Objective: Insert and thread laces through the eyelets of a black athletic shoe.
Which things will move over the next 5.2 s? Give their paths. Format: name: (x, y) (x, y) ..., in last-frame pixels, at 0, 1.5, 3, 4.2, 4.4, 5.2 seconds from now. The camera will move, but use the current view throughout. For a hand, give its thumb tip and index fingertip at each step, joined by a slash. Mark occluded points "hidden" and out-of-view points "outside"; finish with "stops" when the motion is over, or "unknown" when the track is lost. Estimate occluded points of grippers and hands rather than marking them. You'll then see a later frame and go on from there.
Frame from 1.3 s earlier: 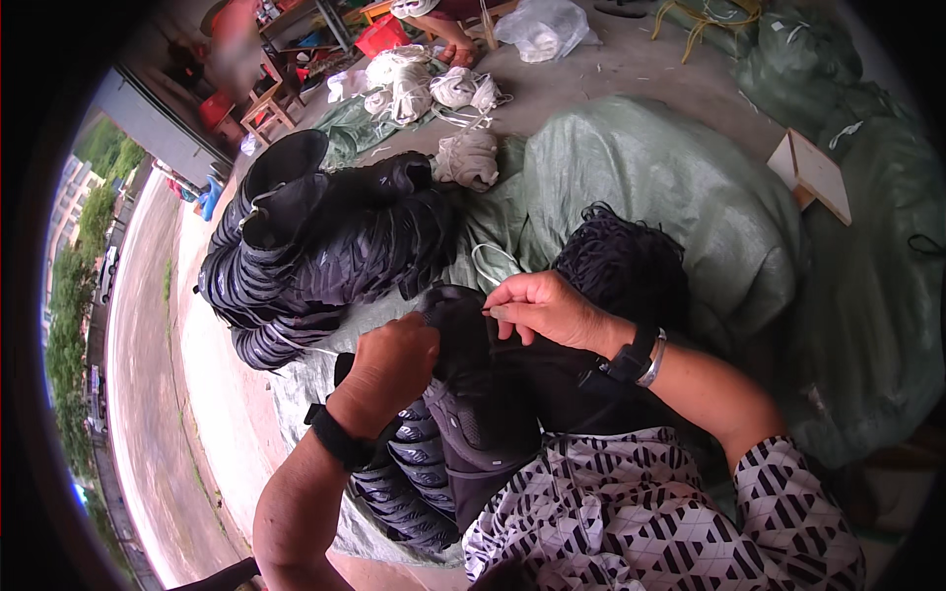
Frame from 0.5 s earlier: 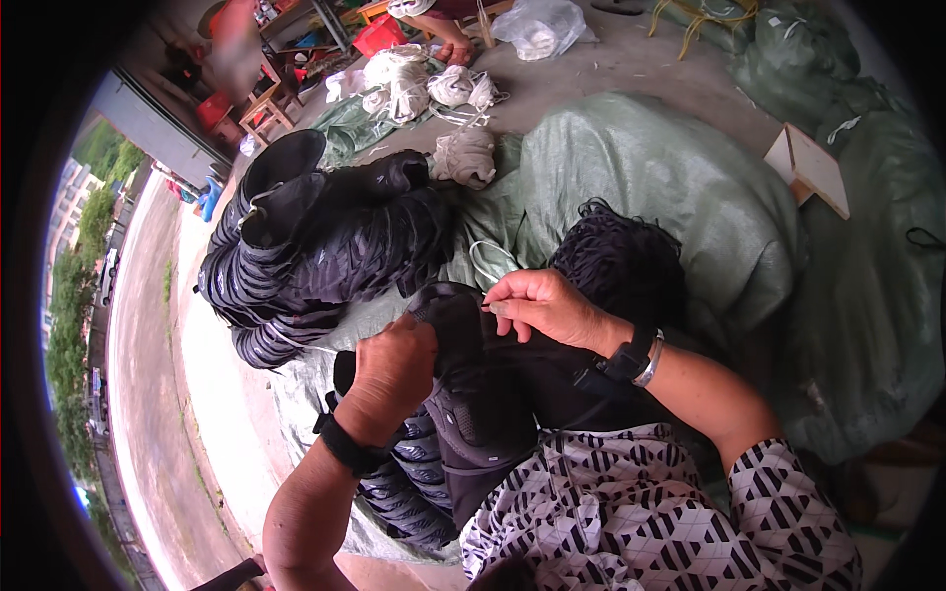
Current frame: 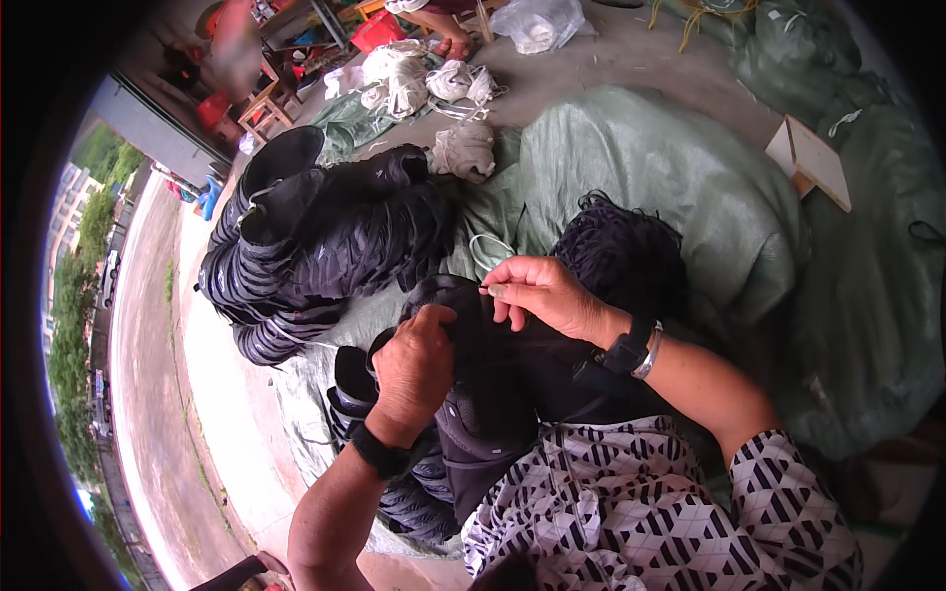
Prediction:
black flat shoelace: (473, 346) (462, 351) (469, 350) (450, 354) (451, 348) (460, 361)
left hand: (441, 337)/(446, 317) (440, 336)/(434, 329) (433, 354)/(430, 342) (347, 336)/(345, 334) (228, 394)/(229, 394) (421, 374)/(430, 363)
right hand: (495, 291)/(484, 292) (483, 329)/(486, 325) (487, 298)/(500, 302) (533, 258)/(554, 309) (662, 165)/(671, 197) (517, 368)/(506, 355)

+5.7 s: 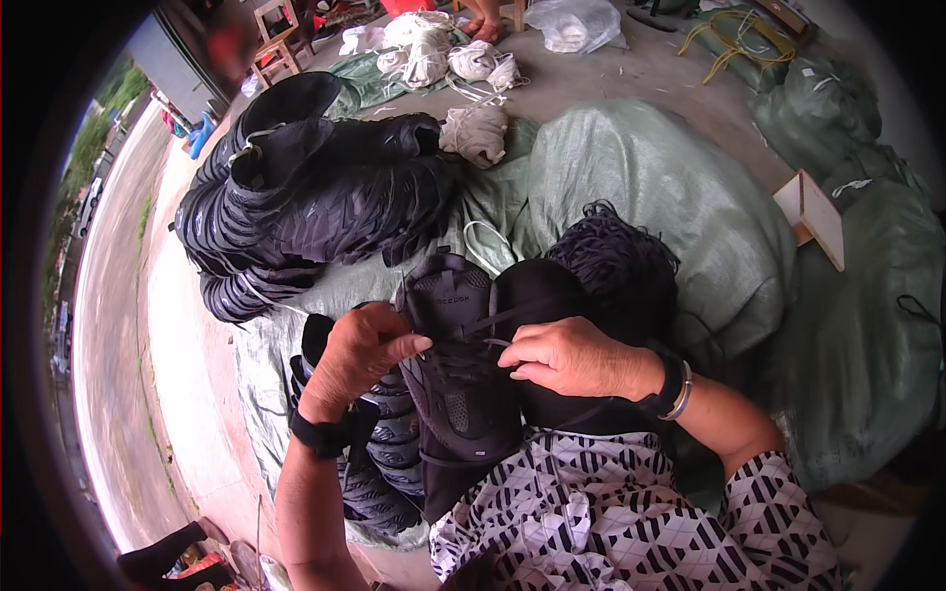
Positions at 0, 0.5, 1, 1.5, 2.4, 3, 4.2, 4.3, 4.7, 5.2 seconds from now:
left hand: (428, 349)/(407, 345) (425, 344)/(410, 337) (407, 359)/(396, 362) (366, 326)/(368, 315) (296, 348)/(298, 336) (297, 344)/(299, 333) (399, 363)/(406, 378) (395, 355)/(402, 367) (401, 358)/(405, 370) (407, 351)/(407, 372)
right hand: (521, 371)/(510, 362) (507, 325)/(511, 316) (546, 328)/(543, 311) (519, 336)/(503, 326) (523, 329)/(524, 328) (484, 357)/(487, 354) (521, 330)/(524, 326) (521, 320)/(523, 317) (501, 326)/(505, 321) (490, 332)/(496, 327)

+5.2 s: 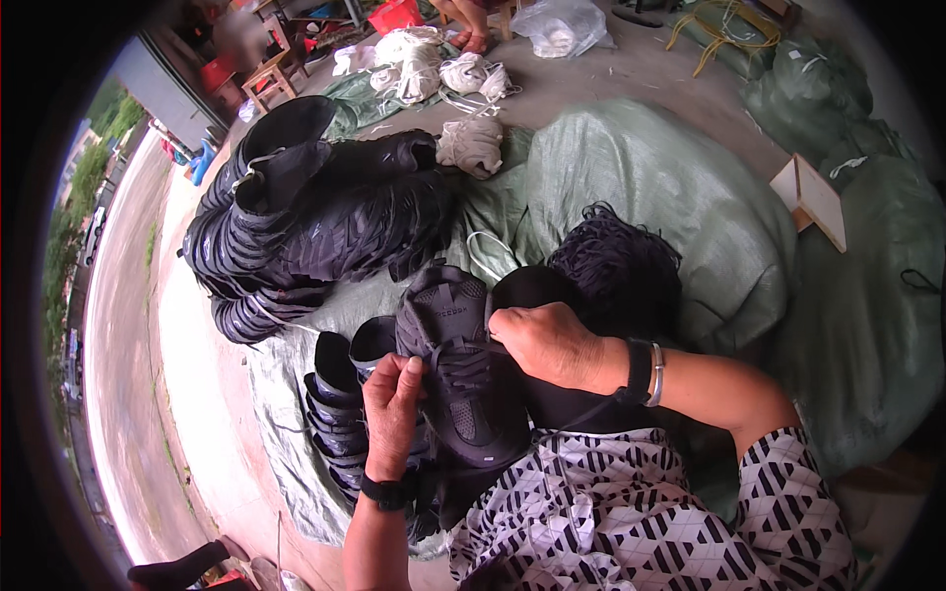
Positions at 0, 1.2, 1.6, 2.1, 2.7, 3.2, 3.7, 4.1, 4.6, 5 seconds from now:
black athletic shoe upper: (461, 368) (467, 379) (475, 379) (477, 376) (473, 384) (473, 379) (474, 375) (477, 380) (461, 371) (464, 378)
black flat shoelace: (460, 358) (468, 362) (491, 341) (492, 338) (489, 338) (509, 321) (508, 328) (518, 318) (460, 357) (448, 363)
left hand: (417, 359)/(419, 380) (425, 365)/(433, 350) (475, 361)/(479, 340) (472, 361)/(481, 346) (470, 357)/(474, 343) (470, 335)/(483, 336) (476, 348)/(477, 341) (488, 364)/(483, 352) (420, 360)/(432, 334) (420, 361)/(418, 344)
right hand: (497, 337)/(502, 332) (516, 346)/(519, 337) (489, 271)/(490, 278) (511, 309)/(523, 297) (482, 312)/(491, 314) (609, 107)/(591, 116) (654, 73)/(618, 74) (694, 19)/(667, 12) (661, 148)/(654, 140) (446, 343)/(445, 338)

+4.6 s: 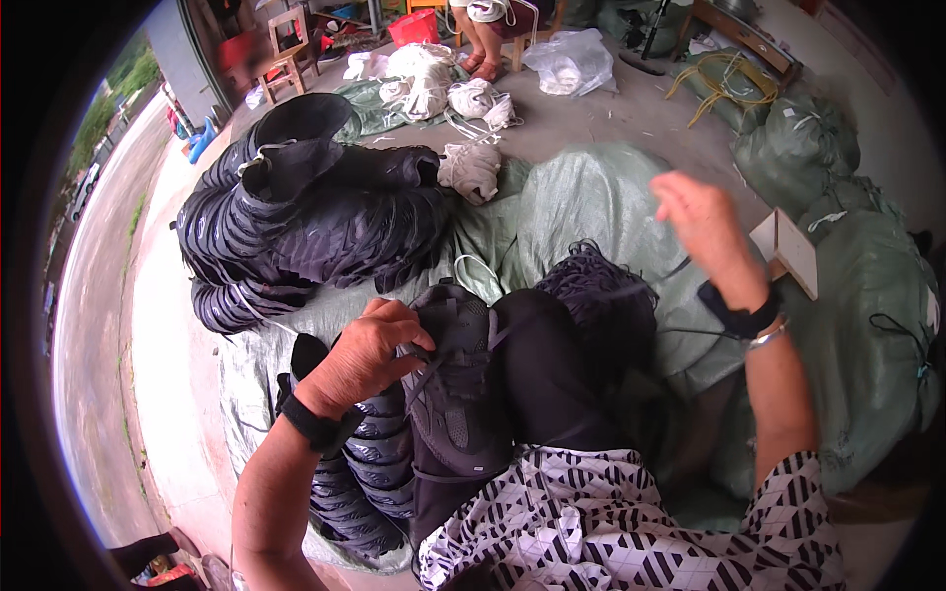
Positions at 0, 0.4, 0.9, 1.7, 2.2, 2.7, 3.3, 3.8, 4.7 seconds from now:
black flat shoelace: (461, 366) (443, 373) (459, 354) (469, 343) (542, 335) (475, 348) (447, 361) stops
left hand: (416, 366)/(432, 342) (413, 368)/(416, 351) (441, 365)/(430, 354) (410, 337)/(400, 318) (525, 322)/(534, 339) (188, 332)/(194, 332) (355, 341)/(365, 347) (388, 359)/(395, 371) (414, 353)/(408, 350)
right hand: (667, 196)/(661, 188) (445, 352)/(443, 348) (507, 259)/(513, 254) (771, 182)/(773, 182) (899, 160)/(902, 159) (798, 253)/(791, 266) (495, 337)/(499, 341) (495, 347)/(498, 344) (504, 334)/(501, 326)

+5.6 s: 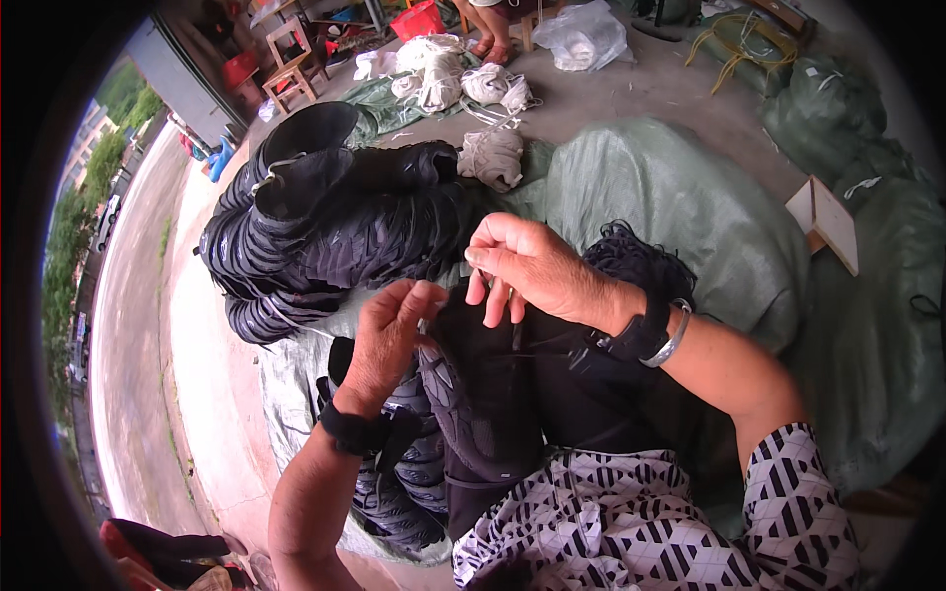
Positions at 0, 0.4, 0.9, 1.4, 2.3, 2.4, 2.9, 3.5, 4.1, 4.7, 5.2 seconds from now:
black flat shoelace: (480, 355) (453, 364) (476, 368) (462, 318) (477, 368) (479, 366) (479, 370) (483, 370) (482, 365) (480, 367) (473, 379)
left hand: (437, 293)/(447, 308) (442, 370)/(432, 345) (438, 345)/(429, 337) (401, 283)/(436, 290) (319, 335)/(333, 333) (365, 334)/(379, 339) (426, 360)/(430, 377) (441, 343)/(433, 345) (430, 366)/(425, 346) (424, 338)/(435, 331) (414, 386)/(415, 348)
right hand: (472, 254)/(473, 265) (462, 356)/(456, 348) (553, 132)/(557, 139) (637, 116)/(604, 111) (518, 337)/(528, 336) (518, 334)/(527, 335) (516, 331)/(512, 323) (514, 331)/(517, 325) (491, 223)/(489, 201) (549, 249)/(559, 246) (508, 348)/(524, 345)

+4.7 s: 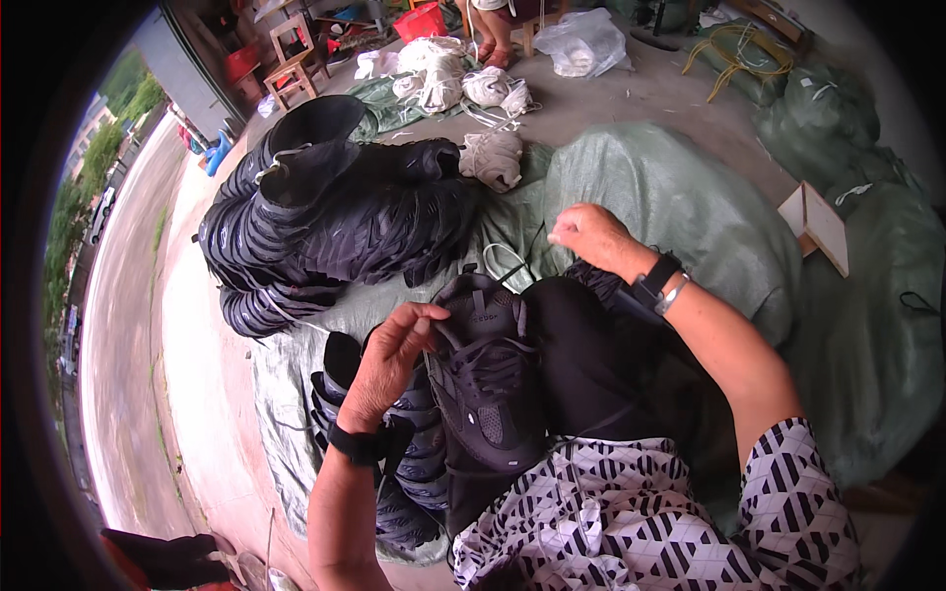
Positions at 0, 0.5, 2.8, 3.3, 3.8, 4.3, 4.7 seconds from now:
black athletic shoe upper: (486, 374) (491, 377) (381, 429) hidden hidden hidden hidden
black flat shoelace: (485, 355) (480, 366) (357, 440) hidden hidden hidden hidden
black athletic shoe upper: hidden hidden (564, 269) (464, 380) (474, 374) (507, 373) (495, 379)
left hand: (432, 323)/(443, 317) (421, 371)/(423, 333) (316, 410)/(324, 378) (375, 375)/(394, 356) (490, 381)/(418, 319) (517, 379)/(468, 310) (507, 375)/(507, 356)
right hand: (554, 242)/(564, 240) (515, 336)/(530, 333) (545, 246)/(517, 221) (466, 288)/(456, 275) (477, 307)/(474, 289) (518, 321)/(512, 298) (541, 383)/(538, 355)

